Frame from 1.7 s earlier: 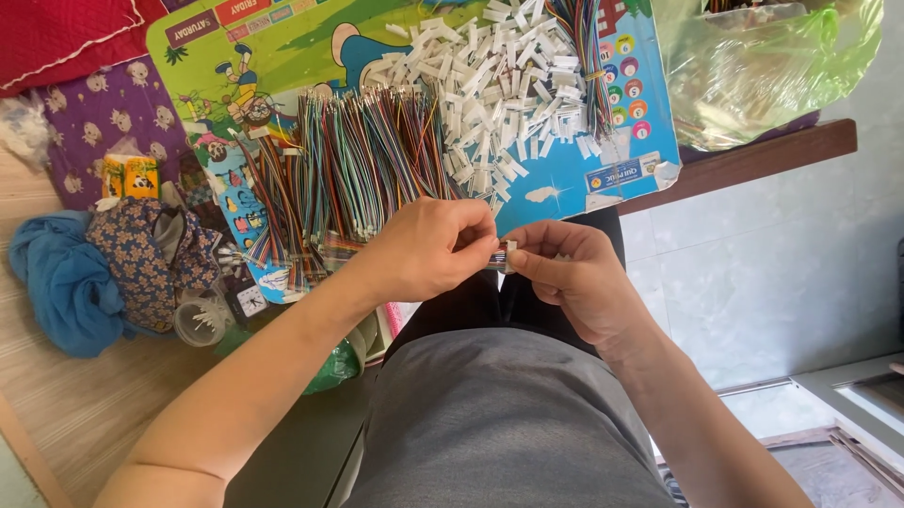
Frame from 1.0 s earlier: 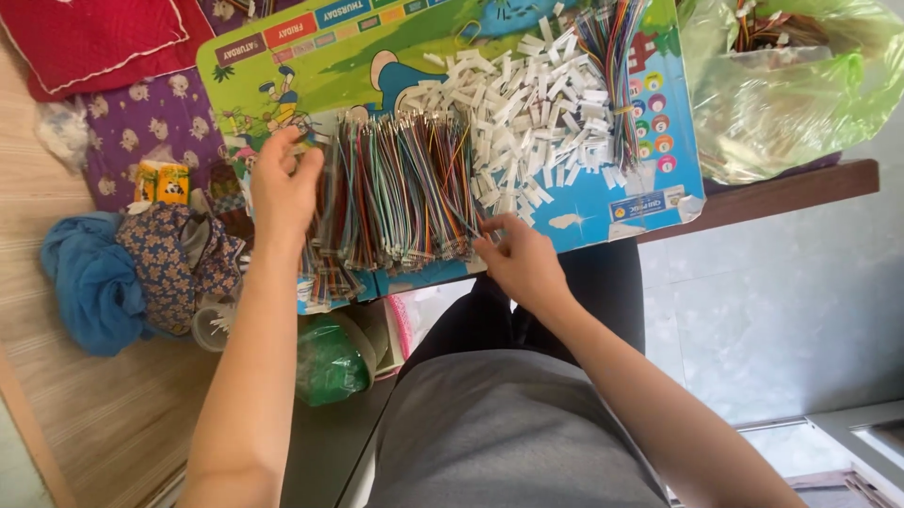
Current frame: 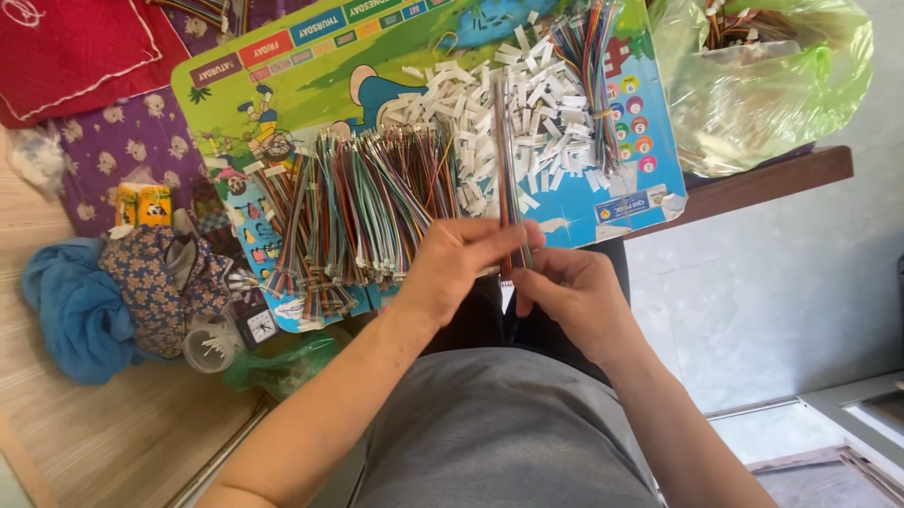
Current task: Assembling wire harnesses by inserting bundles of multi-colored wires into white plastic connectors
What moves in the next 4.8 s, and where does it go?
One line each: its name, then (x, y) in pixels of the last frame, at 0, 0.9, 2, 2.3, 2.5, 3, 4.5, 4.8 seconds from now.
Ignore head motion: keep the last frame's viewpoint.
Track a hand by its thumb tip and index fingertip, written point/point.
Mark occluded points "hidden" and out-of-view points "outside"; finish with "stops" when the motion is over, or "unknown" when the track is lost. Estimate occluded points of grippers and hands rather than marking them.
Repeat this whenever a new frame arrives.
multi-colored wire bundle: (508, 183) (514, 294) (522, 302) (516, 300) (517, 305) (528, 245) (466, 306) (466, 299)
white plastic connector: hidden hidden hidden hidden hidden (572, 260) (550, 277) (551, 274)
left hand: (517, 226)/(531, 232) (557, 263)/(558, 273) (564, 282)/(563, 284) (560, 277)/(561, 275) (565, 277)/(566, 276) (552, 242)/(557, 245) (535, 300)/(534, 306) (535, 297)/(536, 300)
right hand: (509, 278)/(512, 294) (583, 209)/(554, 254) (578, 217)/(571, 278) (577, 218)/(554, 267) (558, 220)/(543, 245) (593, 224)/(558, 214) (558, 283)/(549, 269) (560, 282)/(549, 266)

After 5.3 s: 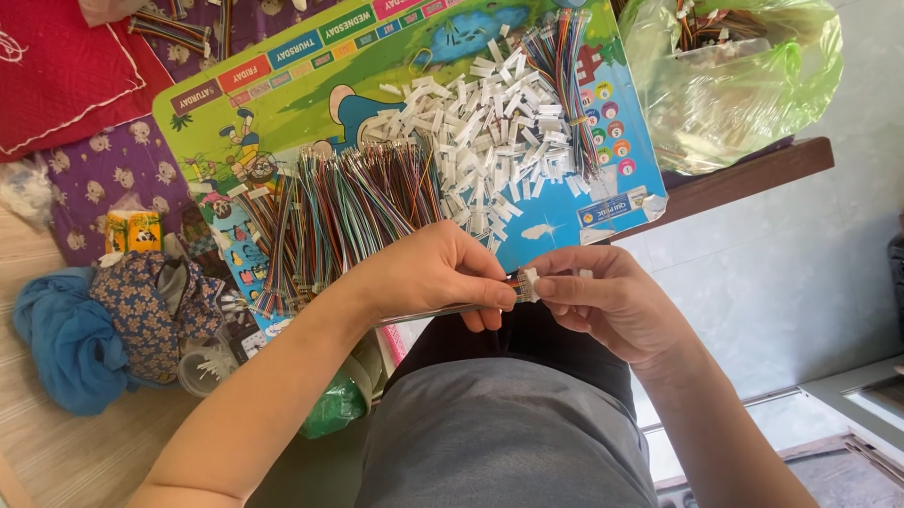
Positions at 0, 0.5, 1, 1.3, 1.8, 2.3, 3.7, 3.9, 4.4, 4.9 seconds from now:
multi-colored wire bundle: (452, 308) (509, 287) (507, 286) (502, 281) (491, 288) (484, 290) hidden hidden hidden hidden
multi-colored wire bundle: hidden hidden hidden hidden hidden hidden (405, 222) (404, 224) (442, 203) (471, 197)
white plastic connector: (530, 284) (529, 285) (525, 284) (517, 279) (505, 286) (500, 287) hidden hidden hidden hidden
left hand: (514, 301)/(514, 305) (514, 299)/(512, 306) (507, 297)/(509, 303) (504, 293)/(502, 305) (493, 293)/(488, 314) (485, 291)/(481, 316) (322, 221)/(301, 201) (348, 232)/(349, 226) (481, 259)/(472, 260) (514, 268)/(514, 266)
right hand: (540, 292)/(528, 274) (537, 291)/(527, 277) (527, 290)/(522, 278) (517, 287)/(518, 276) (503, 289)/(502, 287) (495, 290)/(490, 281) (423, 271)/(443, 248) (439, 262)/(442, 264) (499, 270)/(484, 302) (496, 290)/(502, 321)

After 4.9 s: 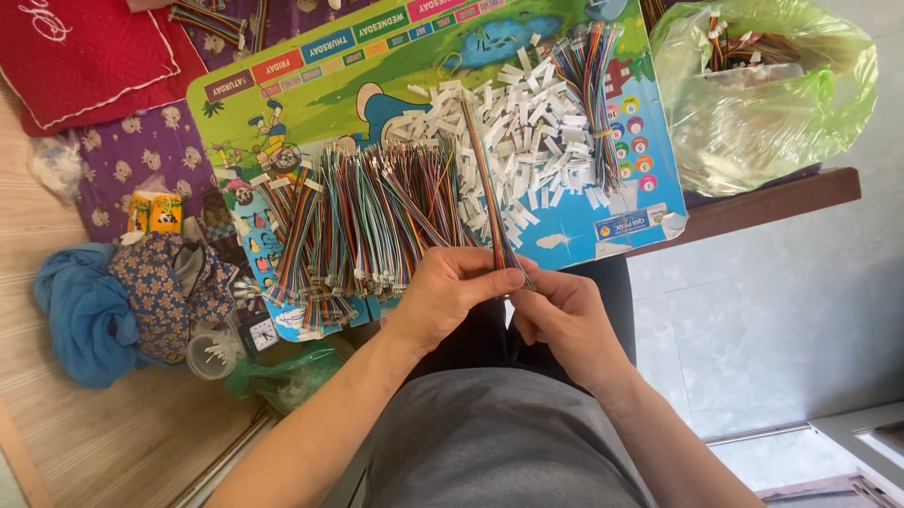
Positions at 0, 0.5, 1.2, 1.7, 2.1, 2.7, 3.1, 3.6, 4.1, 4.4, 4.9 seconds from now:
multi-colored wire bundle: (490, 198) (478, 217) (521, 311) (516, 321) (521, 323) (543, 264) (541, 270) (537, 287) (490, 307) (520, 298) (472, 310)
white plastic connector: hidden hidden hidden hidden hidden hidden (571, 258) (564, 286) (557, 273) (560, 290) (553, 293)
left hand: (527, 271)/(528, 268) (504, 226)/(514, 236) (568, 280)/(567, 293) (566, 284)/(568, 298) (564, 286)/(564, 296) (563, 267)/(568, 271) (548, 277)/(554, 283) (555, 294)/(560, 300) (547, 290)/(549, 297) (549, 304)/(549, 311) (533, 308)/(530, 315)
right hand: (508, 291)/(511, 323) (511, 303)/(515, 329) (569, 227)/(559, 276) (562, 248)/(545, 258) (562, 248)/(543, 255) (573, 225)/(556, 235) (574, 269)/(563, 227) (559, 288)/(544, 248) (563, 275)/(547, 273) (553, 301)/(542, 292) (561, 301)/(546, 284)

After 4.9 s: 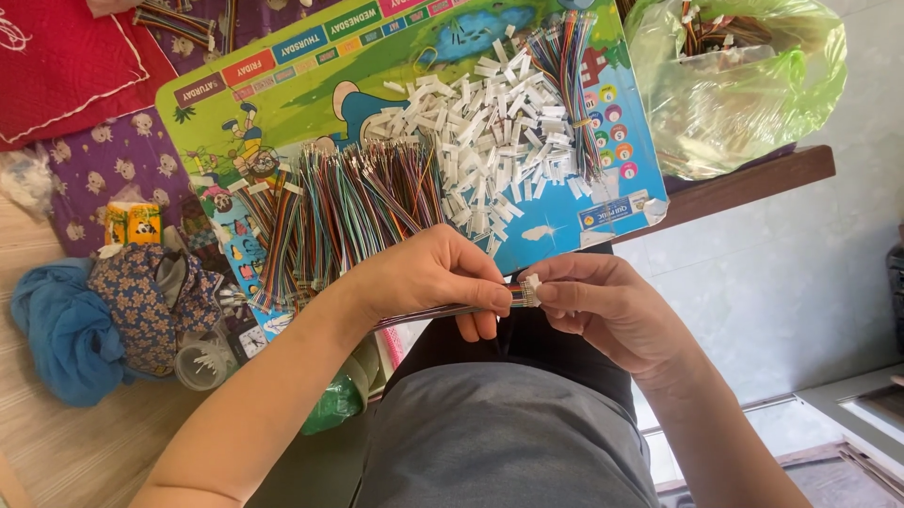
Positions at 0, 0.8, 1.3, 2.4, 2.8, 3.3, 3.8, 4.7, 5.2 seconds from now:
multi-colored wire bundle: (452, 310) (457, 306) (507, 289) (499, 286) (432, 288) (429, 292) (431, 292) (452, 273) (437, 280)
left hand: (511, 306)/(509, 313) (502, 305)/(511, 308) (506, 301)/(514, 305) (496, 292)/(502, 308) (498, 285)/(498, 309) (502, 295)/(498, 320) (506, 296)/(498, 323) (518, 289)/(518, 270) (518, 293)/(508, 298)
right hand: (540, 297)/(525, 281) (530, 298)/(517, 278) (529, 290)/(518, 279) (515, 292)/(515, 281) (509, 291)/(506, 281) (511, 297)/(509, 288) (518, 301)/(517, 293) (537, 287)/(533, 280) (533, 289)/(527, 284)

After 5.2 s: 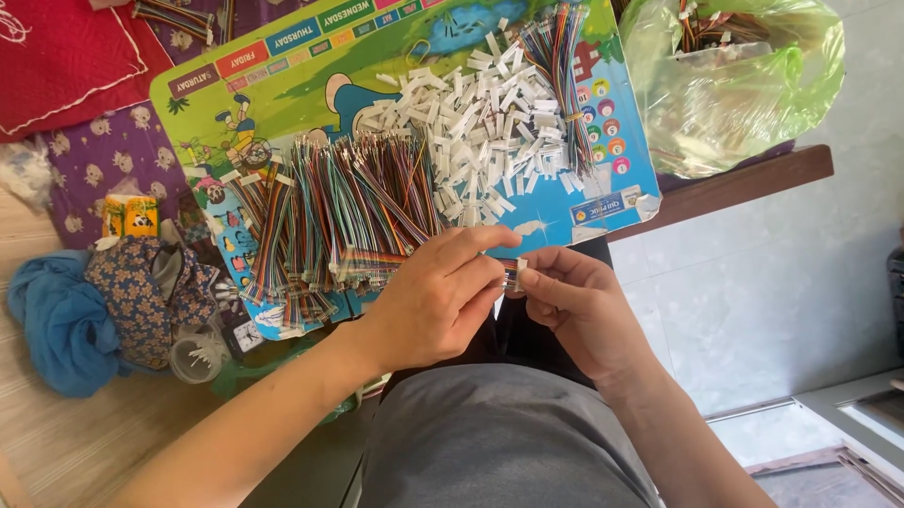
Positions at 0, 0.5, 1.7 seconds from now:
multi-colored wire bundle: (424, 270) (251, 182) hidden
multi-colored wire bundle: (388, 202) (401, 228) (410, 246)
white plastic connector: (520, 274) (266, 167) hidden
left hand: (504, 283)/(494, 288) (287, 202)/(285, 202) (401, 175)/(423, 170)
right hand: (521, 280)/(516, 275) (446, 273)/(451, 256) (464, 329)/(450, 341)

